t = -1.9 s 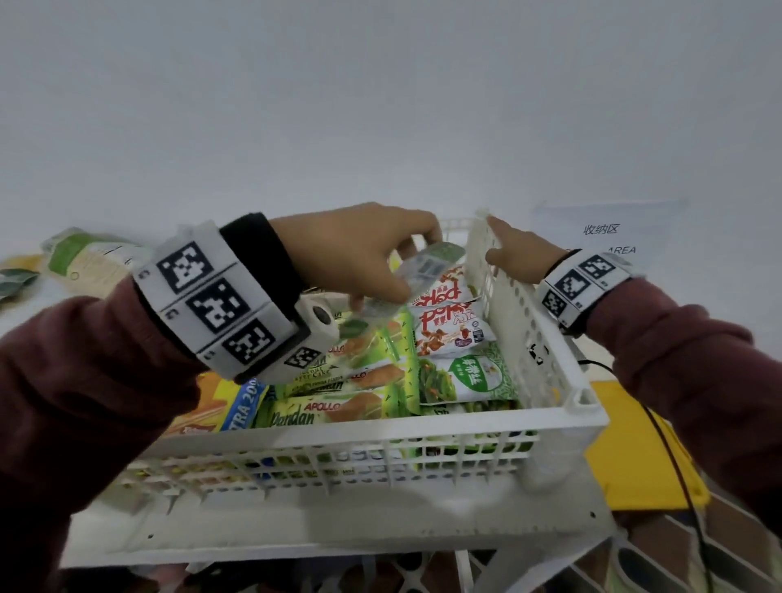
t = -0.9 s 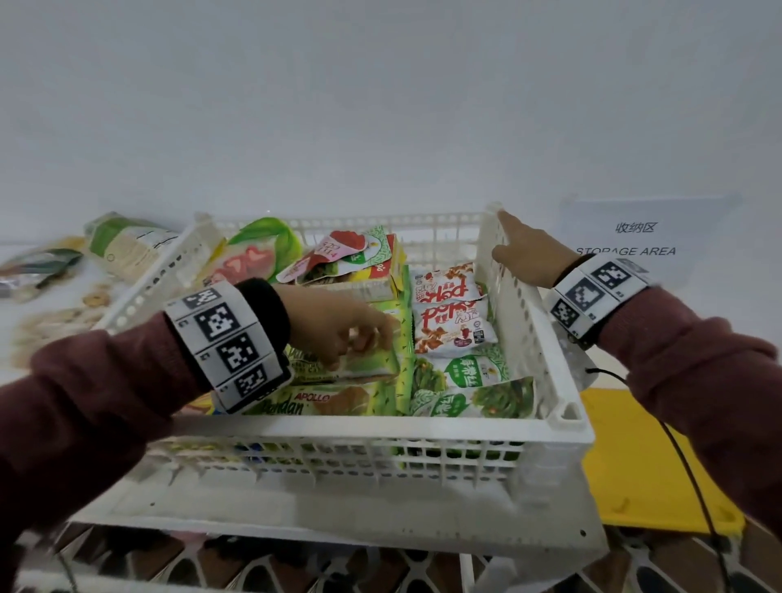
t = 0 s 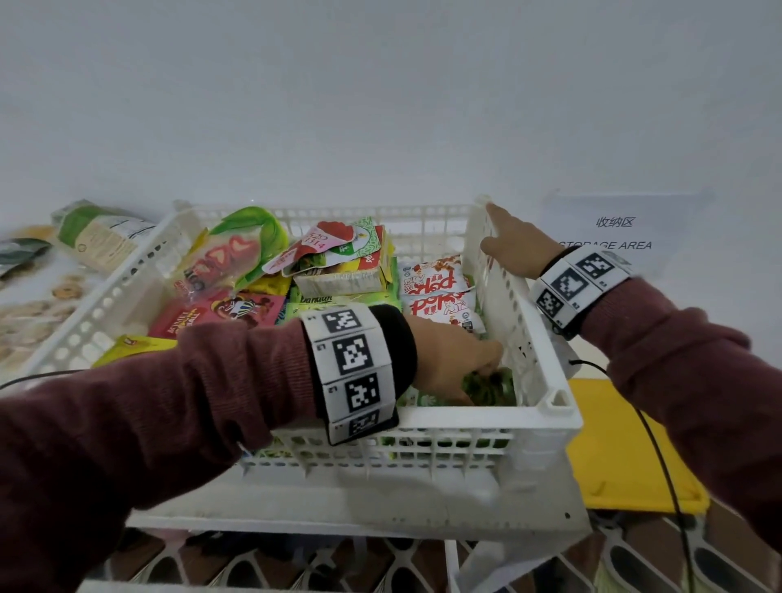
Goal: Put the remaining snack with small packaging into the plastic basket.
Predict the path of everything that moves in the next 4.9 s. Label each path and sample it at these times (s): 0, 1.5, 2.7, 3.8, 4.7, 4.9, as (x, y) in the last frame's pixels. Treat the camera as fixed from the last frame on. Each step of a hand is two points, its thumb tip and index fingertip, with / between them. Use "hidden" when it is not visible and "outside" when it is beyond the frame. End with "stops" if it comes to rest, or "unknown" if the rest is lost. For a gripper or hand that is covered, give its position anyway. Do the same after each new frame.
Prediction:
green seaweed snack packet: (474, 389) (449, 402) stops
green seaweed snack packet: (348, 246) (349, 236) (477, 354) (459, 361) (479, 361) (478, 361)
small pink and red snack packet: (310, 246) (344, 215) (476, 319) hidden (476, 354) (475, 355)
left hand: (469, 395)/(488, 363) (360, 248)/(364, 210) (470, 341)/(483, 321) (466, 328)/(459, 313) (483, 373)/(447, 343) (485, 372)/(450, 339)

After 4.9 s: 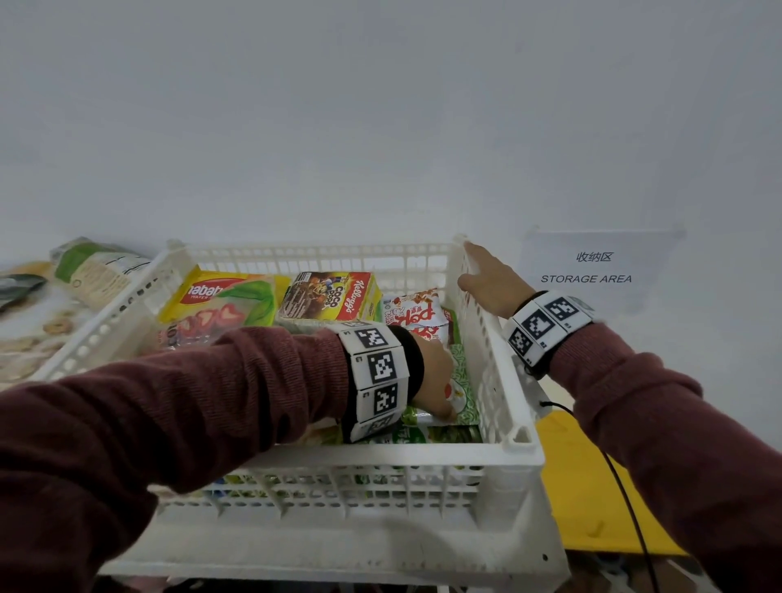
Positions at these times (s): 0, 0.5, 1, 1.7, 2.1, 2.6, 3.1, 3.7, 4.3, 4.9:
green seaweed snack packet: (455, 396) (432, 410) stops
small pink and red snack packet: (450, 390) (439, 353) (428, 314) (454, 339) (450, 323) (452, 326) (452, 326) hidden hidden hidden
Kellogg's Coco Pops box: (330, 300) (330, 300) (330, 300) (330, 300) (330, 300) (327, 304) (327, 291) (418, 301) (415, 290) (415, 290)
green Pandan cake packet: (318, 363) (318, 363) (318, 363) (318, 363) (318, 363) (318, 363) (318, 363) (318, 363) (318, 363) (343, 363)
left hand: (463, 407)/(431, 373) (445, 352)/(428, 344) (447, 301)/(446, 301) (454, 316)/(452, 306) (451, 296)/(447, 271) (347, 304)/(351, 272) (347, 287)/(335, 273) (414, 274)/(387, 277) (133, 212)/(127, 221) (162, 298)/(155, 294)
right hand: (463, 278)/(466, 240) (462, 279)/(467, 240) (460, 275)/(464, 242) (462, 274)/(465, 243) (462, 276)/(463, 242) (462, 276)/(464, 242) (460, 276)/(464, 243) (460, 272)/(465, 243) (415, 281)/(412, 249) (314, 356)/(305, 349)

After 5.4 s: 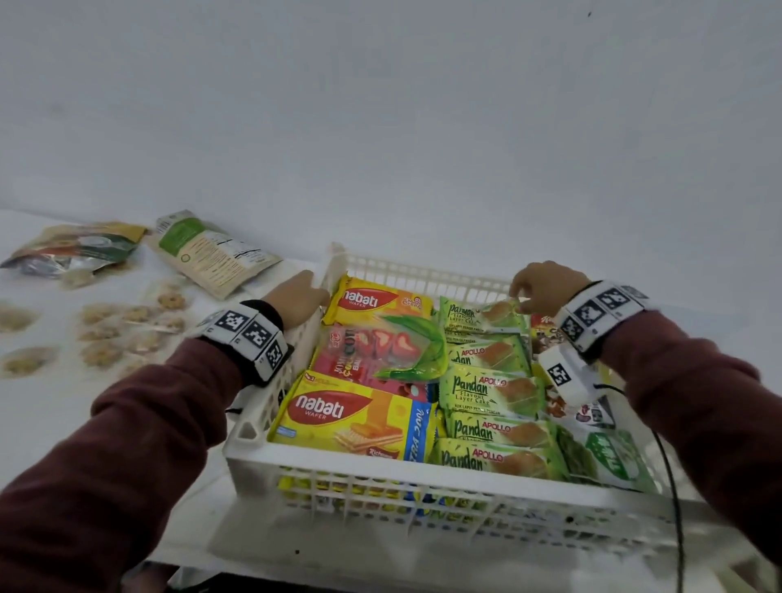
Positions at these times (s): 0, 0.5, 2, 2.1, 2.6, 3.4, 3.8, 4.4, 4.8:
Kellogg's Coco Pops box: (550, 333) (563, 346) hidden hidden (561, 369) stops
green and clear candy bag with pink hearts: (389, 345) (389, 345) (384, 352) (384, 352) (430, 323) (605, 416) (601, 421) (604, 431) (604, 432)
right hand: (513, 308)/(510, 292) (562, 384)/(529, 315) (383, 362)/(375, 322) (388, 364)/(379, 326) (428, 321)/(421, 300) (620, 394)/(588, 362) (600, 390)/(577, 351) (594, 400)/(564, 365) (596, 402)/(572, 369)

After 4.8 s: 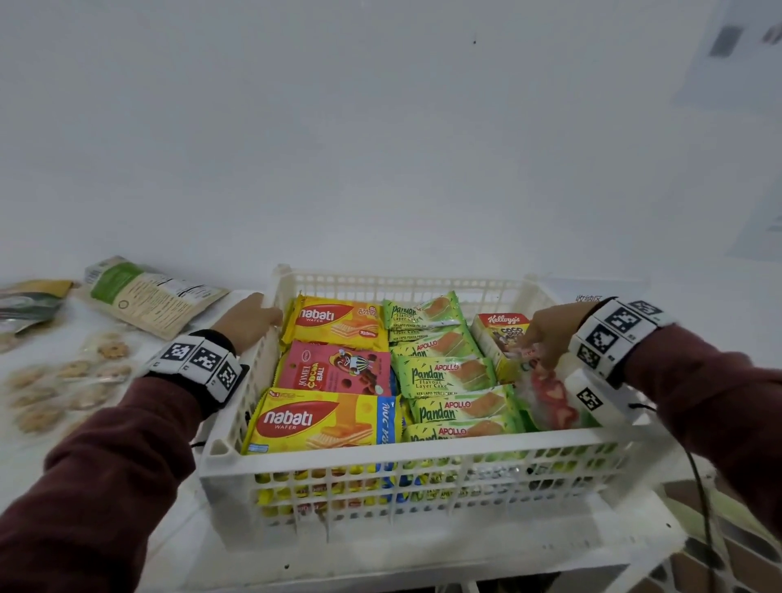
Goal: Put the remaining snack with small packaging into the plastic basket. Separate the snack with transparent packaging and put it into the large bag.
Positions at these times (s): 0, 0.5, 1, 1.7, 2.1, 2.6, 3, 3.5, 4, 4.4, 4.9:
green and clear candy bag with pink hearts: (550, 394) (548, 394) (525, 354) stops
beige and green pouch: (153, 297) (153, 297) (153, 297) (153, 297) (153, 297) (153, 297) (153, 297) (153, 297) (141, 294) (151, 296) (145, 276)
bunch of clear-wrapped cookies: (67, 383) (67, 383) (67, 383) (67, 383) (67, 383) (67, 383) (67, 383) (67, 383) (67, 399) (81, 397) (81, 397)
left hand: (278, 317)/(266, 313) (266, 307)/(262, 331) (150, 412)/(146, 396) outside outside outside outside outside outside/(30, 351) (50, 337)/(82, 323) (109, 326)/(140, 306)
right hand: (538, 368)/(515, 344) (535, 355)/(504, 320) (494, 337)/(437, 302) outside outside/(34, 320) (7, 347)/(58, 332) (9, 355)/(31, 320) outside (86, 322)/(98, 277) (137, 331)/(141, 271) (153, 280)/(151, 267)

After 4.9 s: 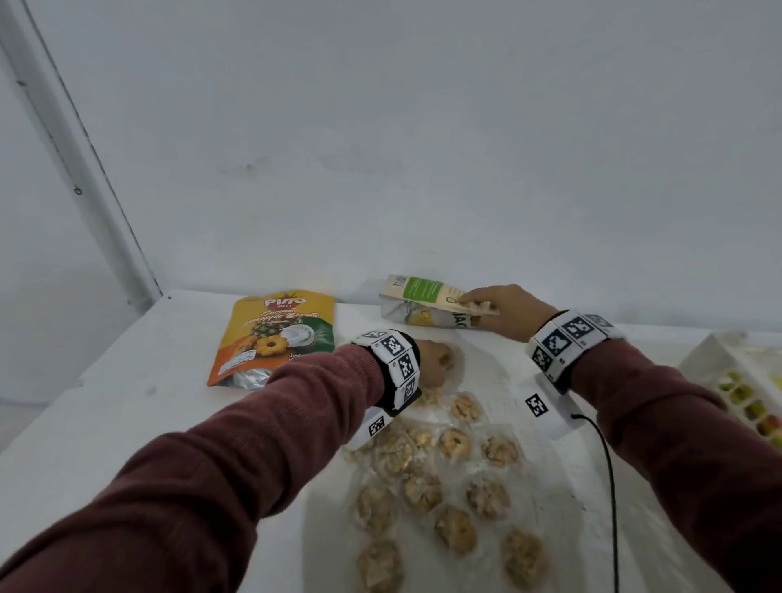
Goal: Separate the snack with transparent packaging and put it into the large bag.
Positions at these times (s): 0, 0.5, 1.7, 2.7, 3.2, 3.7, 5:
beige and green pouch: (437, 303) (428, 322) (428, 322) (443, 327) (433, 328) (421, 325) (368, 408)
bunch of clear-wrapped cookies: (442, 477) (442, 477) (505, 509) (560, 463) (560, 463) (561, 476) (544, 473)
left hand: (438, 378)/(445, 345) (376, 394)/(397, 361) (440, 583)/(466, 441) (437, 342)/(432, 282) (415, 369)/(401, 322) (480, 459)/(479, 409) (297, 467)/(290, 389)
right hand: (472, 317)/(457, 297) (433, 382)/(428, 362) outside/(531, 476) (520, 350)/(540, 319) (483, 349)/(490, 346) (486, 349)/(491, 351) (446, 421)/(468, 437)

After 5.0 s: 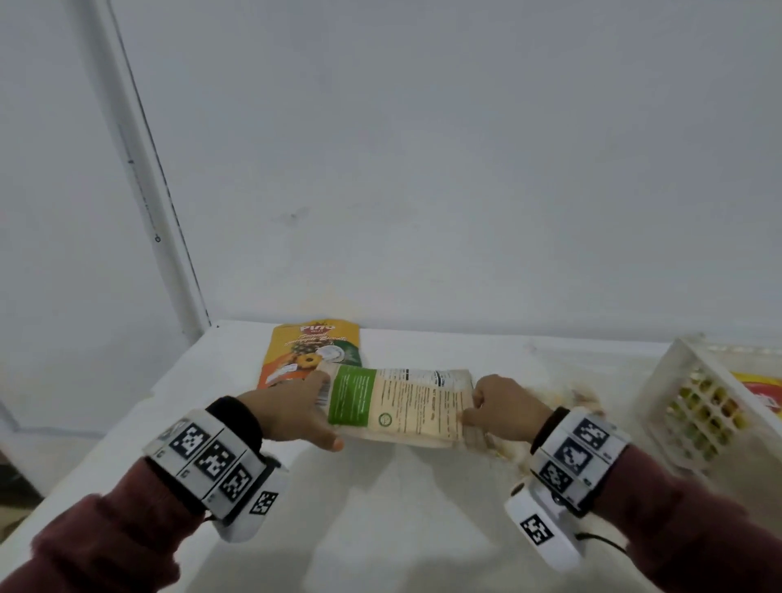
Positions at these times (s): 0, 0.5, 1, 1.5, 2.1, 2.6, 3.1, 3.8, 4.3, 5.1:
beige and green pouch: (393, 405) (321, 441) (300, 427) (292, 417) (278, 374) (283, 380) (309, 395) (335, 437) (300, 415) (300, 415)
large clear plastic bag: hidden hidden hidden (381, 440) (414, 384) (384, 437) (432, 447) (519, 439) (514, 434) (510, 433)
left hand: (341, 444)/(331, 387) (338, 502)/(390, 395) (316, 459)/(360, 365) (294, 455)/(339, 360) (254, 416)/(278, 322) (268, 429)/(294, 329) (317, 436)/(351, 344) (370, 497)/(384, 437) (506, 395)/(505, 386) (466, 367)/(468, 353)
right hand: (459, 411)/(477, 420) (391, 457)/(400, 467) (398, 491)/(365, 413) (364, 441)/(347, 436) (433, 377)/(438, 363) (412, 436)/(439, 404) (430, 398)/(422, 404) (524, 393)/(521, 376) (523, 374)/(537, 360) (531, 385)/(550, 384)

